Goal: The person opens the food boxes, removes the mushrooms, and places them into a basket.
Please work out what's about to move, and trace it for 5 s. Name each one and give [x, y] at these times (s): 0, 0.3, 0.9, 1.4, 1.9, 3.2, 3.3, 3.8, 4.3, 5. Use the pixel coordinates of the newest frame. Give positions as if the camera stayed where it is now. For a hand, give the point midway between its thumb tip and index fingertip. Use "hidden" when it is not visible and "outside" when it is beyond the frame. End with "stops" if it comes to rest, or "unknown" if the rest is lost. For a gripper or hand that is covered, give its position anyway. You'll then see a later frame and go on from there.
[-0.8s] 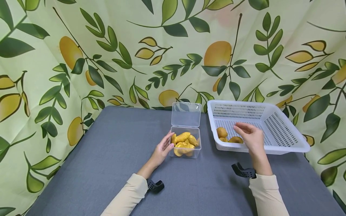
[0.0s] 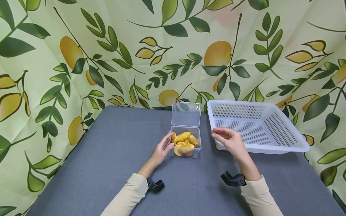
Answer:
right hand: [215, 133] [207, 134] [191, 131] [188, 131] [187, 132] [187, 138] [187, 138] [189, 138] [187, 137] [193, 133]

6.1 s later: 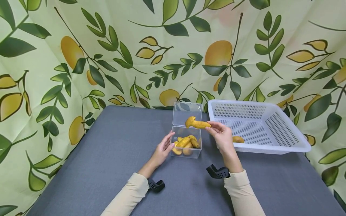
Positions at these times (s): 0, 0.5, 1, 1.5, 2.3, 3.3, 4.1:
yellow-brown mushroom: [197, 124] [210, 120] [221, 118] [230, 120] hidden [237, 133] [237, 133]
right hand: [209, 126] [221, 123] [232, 122] [241, 122] [234, 122] [209, 126] [191, 133]

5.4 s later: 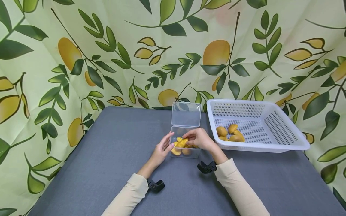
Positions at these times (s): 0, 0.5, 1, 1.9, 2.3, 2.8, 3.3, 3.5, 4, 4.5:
yellow-brown mushroom: [181, 145] [181, 144] [181, 144] [185, 138] [188, 134] [199, 129] [211, 125] [216, 124] [227, 121] [235, 121]
right hand: [186, 142] [185, 140] [186, 141] [194, 135] [199, 132] [210, 129] [223, 126] [228, 124] [239, 123] [246, 122]

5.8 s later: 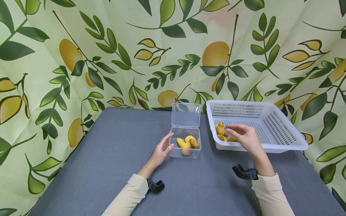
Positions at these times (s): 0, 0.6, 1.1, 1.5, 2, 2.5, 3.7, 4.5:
yellow-brown mushroom: [192, 142] [192, 142] [192, 142] [192, 142] [190, 140] [184, 141] [181, 140] [186, 135]
right hand: [229, 129] [212, 134] [200, 137] [192, 137] [186, 137] [187, 141] [186, 141] [191, 136]

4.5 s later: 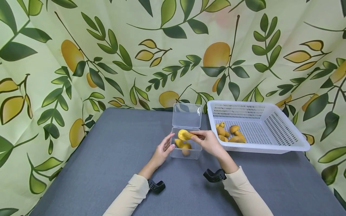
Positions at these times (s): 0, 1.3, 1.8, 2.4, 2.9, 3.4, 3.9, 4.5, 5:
yellow-brown mushroom: [187, 135] [217, 124] [231, 123] [237, 134] stops
right hand: [192, 136] [226, 124] [242, 122] [242, 123] [231, 125] [213, 131] [196, 135] [185, 136] [181, 136]

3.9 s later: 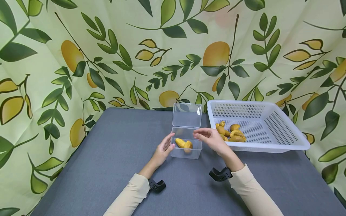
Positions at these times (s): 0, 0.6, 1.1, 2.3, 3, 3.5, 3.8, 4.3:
yellow-brown mushroom: [184, 145] [184, 145] [184, 145] [183, 145] [183, 142] [184, 139] [185, 137] [191, 132]
right hand: [196, 135] [185, 135] [181, 136] [182, 142] [182, 138] [184, 134] [186, 130] [193, 126]

